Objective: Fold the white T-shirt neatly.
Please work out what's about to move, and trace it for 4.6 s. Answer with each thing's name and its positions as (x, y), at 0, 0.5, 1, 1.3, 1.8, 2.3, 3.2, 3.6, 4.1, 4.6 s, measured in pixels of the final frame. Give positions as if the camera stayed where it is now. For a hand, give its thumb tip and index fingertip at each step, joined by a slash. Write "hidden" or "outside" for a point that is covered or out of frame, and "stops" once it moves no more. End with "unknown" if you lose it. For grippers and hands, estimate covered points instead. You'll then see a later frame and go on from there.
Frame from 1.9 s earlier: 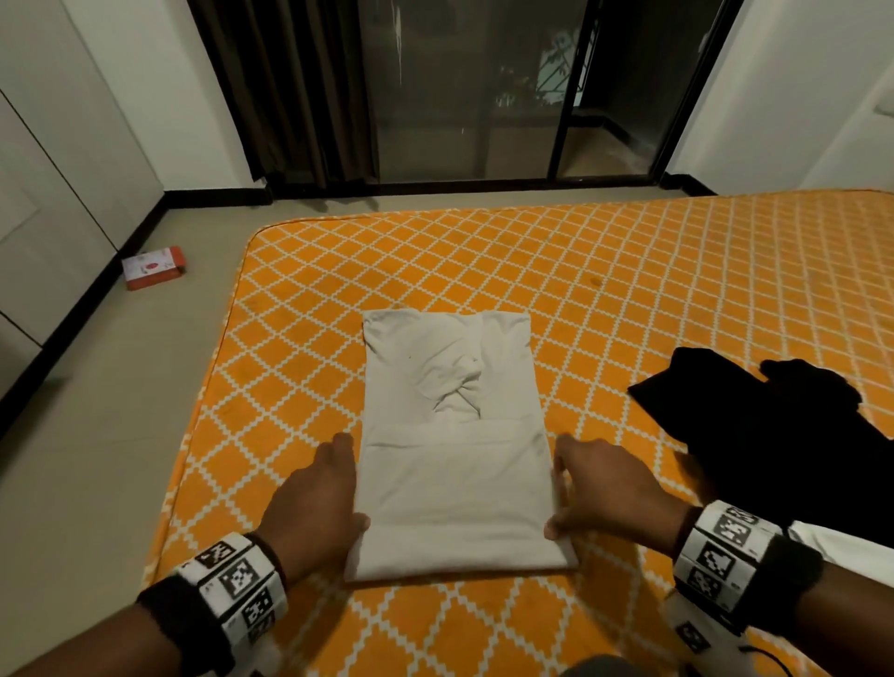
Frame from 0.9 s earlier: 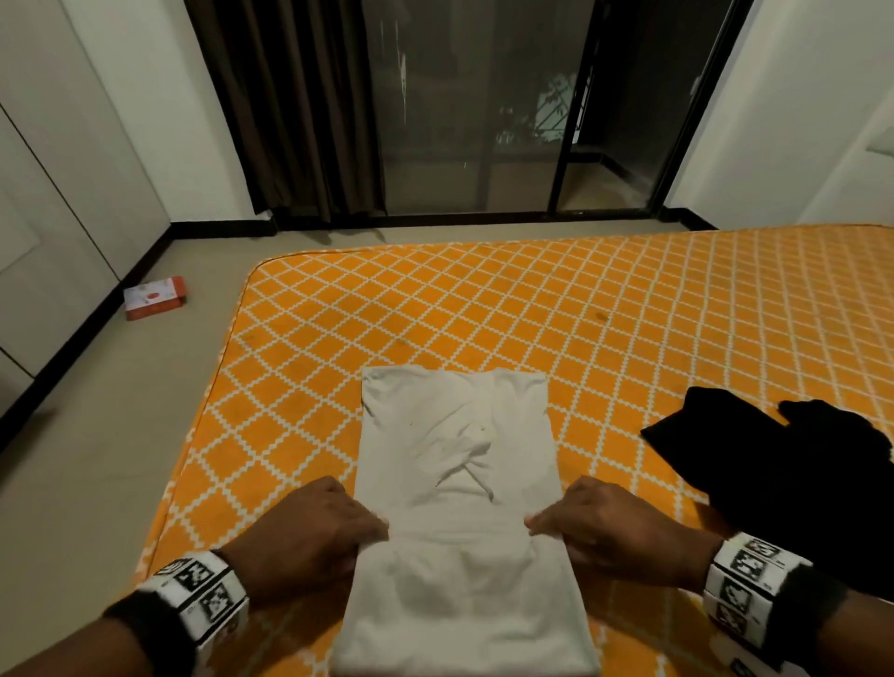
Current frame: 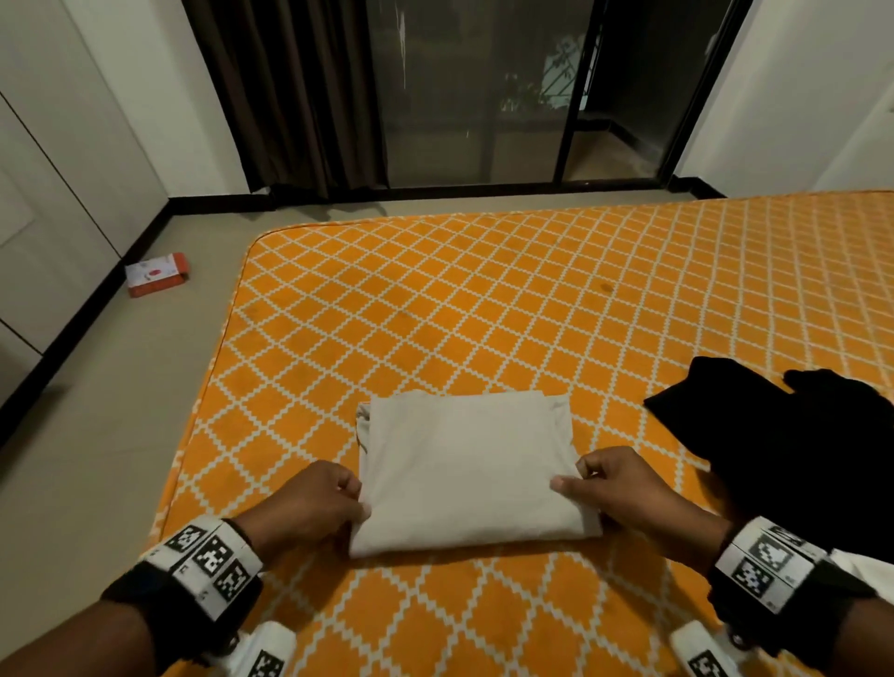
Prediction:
white T-shirt: (471, 472) (459, 475) (464, 479) (469, 472) (489, 451) (493, 503) (504, 502) (496, 501) (525, 516) (547, 516)
left hand: (363, 510)/(343, 507) (458, 559)/(430, 412) (407, 566)/(383, 405) (434, 578)/(442, 498) (361, 465)/(360, 455) (438, 460)/(416, 402) (451, 582)/(433, 439) (425, 598)/(380, 436) (539, 438)/(586, 400) (588, 453)/(588, 424)
right hand: (551, 481)/(598, 493) (443, 518)/(457, 423) (505, 484)/(547, 397) (533, 575)/(510, 487) (580, 429)/(587, 438) (544, 431)/(556, 399) (568, 526)/(607, 457) (597, 532)/(629, 476) (560, 502)/(610, 487) (615, 469)/(631, 448)

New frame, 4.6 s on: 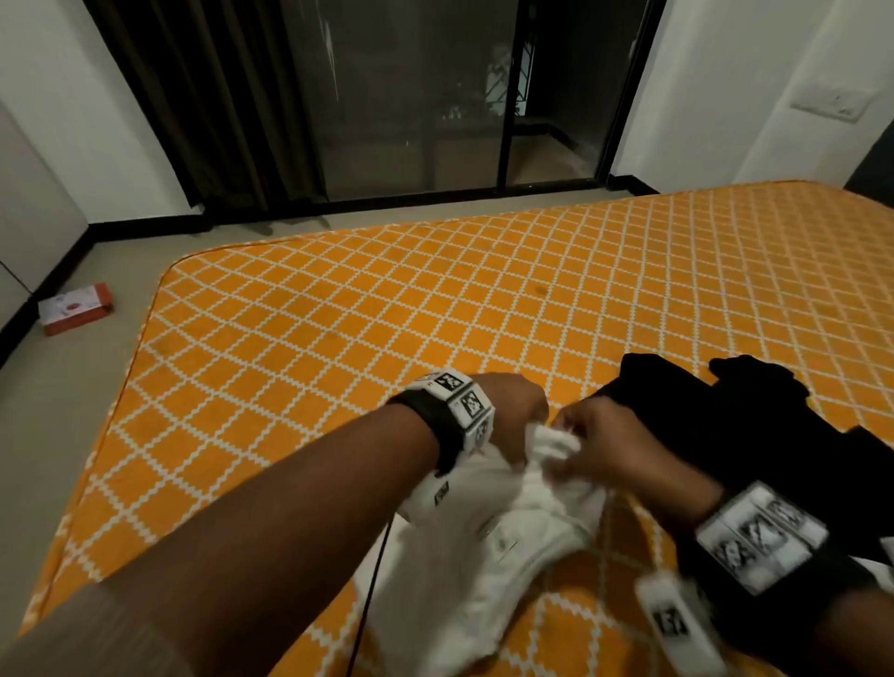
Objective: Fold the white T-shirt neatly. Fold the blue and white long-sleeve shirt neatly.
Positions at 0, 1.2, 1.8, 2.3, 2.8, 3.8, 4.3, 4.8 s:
white T-shirt: (482, 537) (443, 440) (494, 455) (473, 229) (515, 282) stops
blue and white long-sleeve shirt: (877, 572) (877, 572) hidden hidden hidden outside outside outside
black garment: (754, 440) (754, 440) (754, 440) (754, 440) (754, 440) outside outside outside
left hand: (518, 466)/(519, 435) (354, 487)/(367, 459) (363, 443)/(371, 427) (410, 217)/(411, 210) (468, 386)/(455, 339) (710, 494)/(705, 485) (776, 593)/(749, 509) outside
right hand: (545, 481)/(559, 457) (532, 464)/(504, 467) (563, 414)/(550, 407) (553, 202)/(550, 199) (559, 350)/(537, 305) (750, 529)/(759, 498) outside unknown

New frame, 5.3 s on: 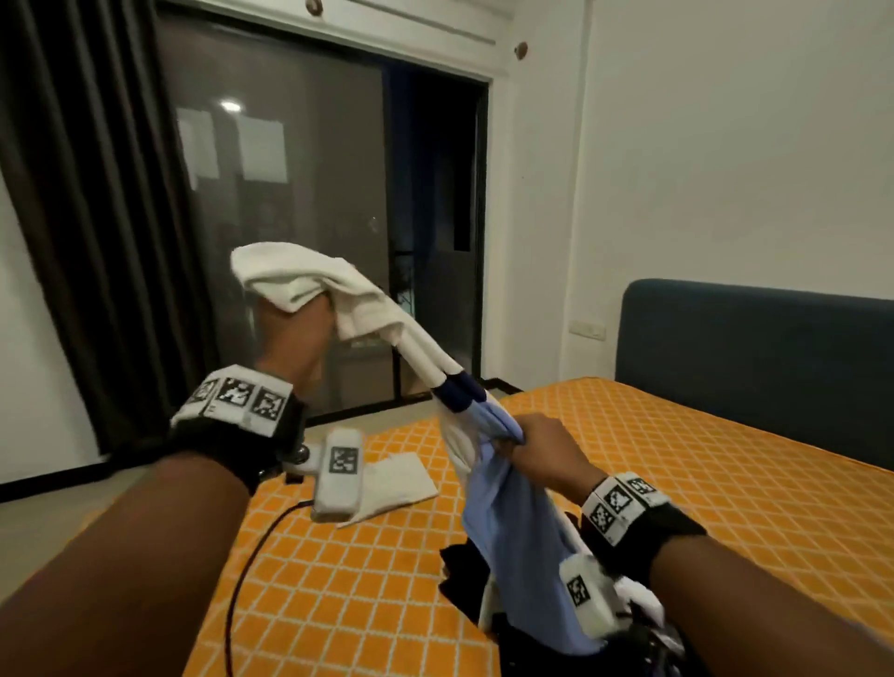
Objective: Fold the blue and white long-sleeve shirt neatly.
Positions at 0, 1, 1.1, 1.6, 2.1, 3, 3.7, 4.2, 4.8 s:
blue and white long-sleeve shirt: (482, 454) (209, 490) (186, 475) (188, 457) (161, 492) (214, 540) (244, 546) (400, 538) (355, 527)
left hand: (340, 272)/(328, 270) (90, 443)/(110, 443) (22, 393)/(51, 388) (23, 205)/outside outside/(75, 248) outside outside (144, 562)/(146, 479) (217, 513)/(227, 530)
right hand: (498, 448)/(501, 455) (275, 293)/(263, 296) (309, 294)/(295, 303) (307, 288)/(285, 318) (244, 336)/(261, 351) (315, 313)/(331, 323) (381, 314)/(394, 301) (371, 294)/(364, 290) (413, 249)/(404, 249)

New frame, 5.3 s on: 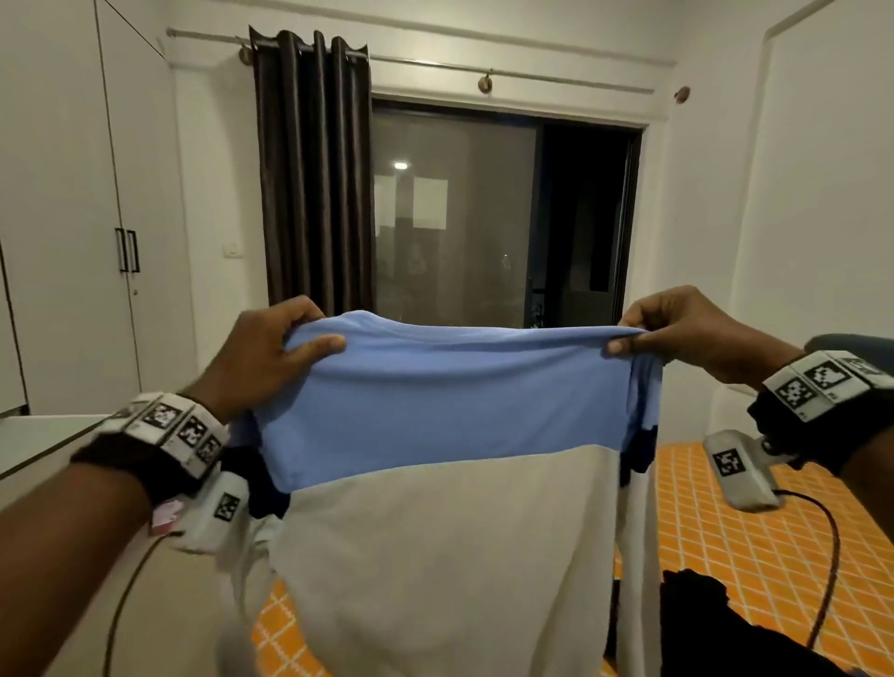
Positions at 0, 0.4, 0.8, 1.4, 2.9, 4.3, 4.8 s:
blue and white long-sleeve shirt: (454, 503) (471, 489) (442, 546) (427, 572) (431, 598) (441, 647) (437, 634)
left hand: (341, 337)/(318, 339) (292, 311)/(293, 306) (275, 369)/(280, 370) (364, 488)/(359, 458) outside outside outside/(340, 652)
right hand: (611, 352)/(625, 348) (634, 281)/(630, 287) (568, 384)/(552, 373) (482, 470)/(486, 459) (572, 630)/(588, 646) outside outside/(542, 630)

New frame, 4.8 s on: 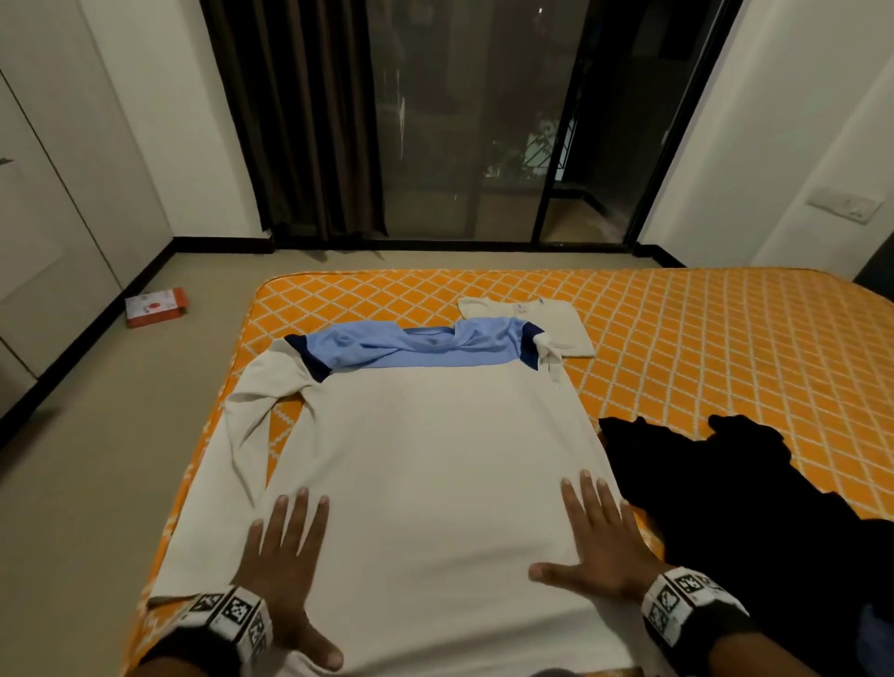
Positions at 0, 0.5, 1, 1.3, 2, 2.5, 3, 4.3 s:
blue and white long-sleeve shirt: (440, 482) (434, 493) (436, 510) (441, 468) (416, 451) (402, 453) (385, 449) (433, 423)
left hand: (349, 661)/(317, 495) (281, 597)/(308, 535) (310, 648)/(289, 569) (387, 503)/(375, 410) (356, 423)/(329, 355) (319, 382)/(284, 361) (242, 342)/(235, 339) (447, 498)/(455, 396)
right hand: (534, 571)/(568, 479) (557, 591)/(581, 494) (569, 647)/(588, 519) (496, 429)/(509, 398) (468, 394)/(488, 351) (475, 350)/(482, 344) (456, 323)/(463, 323) (574, 351)/(584, 359)

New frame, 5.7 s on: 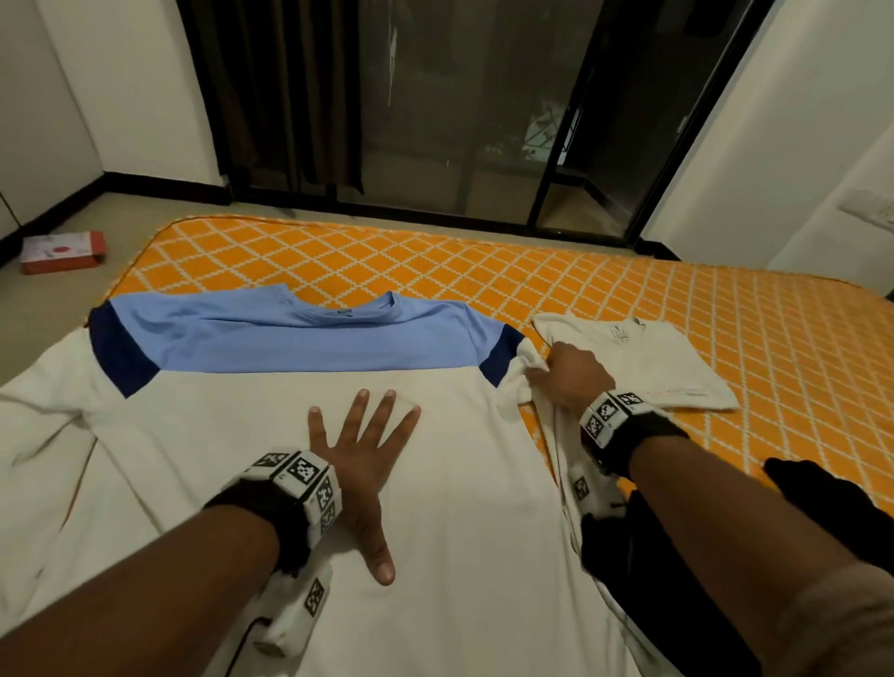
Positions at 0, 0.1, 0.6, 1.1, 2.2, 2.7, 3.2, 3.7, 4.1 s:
blue and white long-sleeve shirt: (349, 468) (350, 466) (294, 451) (320, 471) (310, 498) (291, 506) (286, 520) (283, 528) (276, 535)
left hand: (386, 593)/(416, 407) (387, 591)/(415, 408) (382, 585)/(411, 410) (384, 585)/(412, 410) (331, 574)/(310, 548) (323, 534)/(339, 566) outside/(247, 671) (205, 638)/(241, 623) outside
right hand: (526, 368)/(557, 374) (548, 351)/(569, 362) (381, 363)/(391, 323) (534, 421)/(579, 396) (371, 556)/(387, 565) (360, 480)/(380, 546) (413, 449)/(413, 445) (393, 496)/(423, 462) (350, 556)/(397, 528)

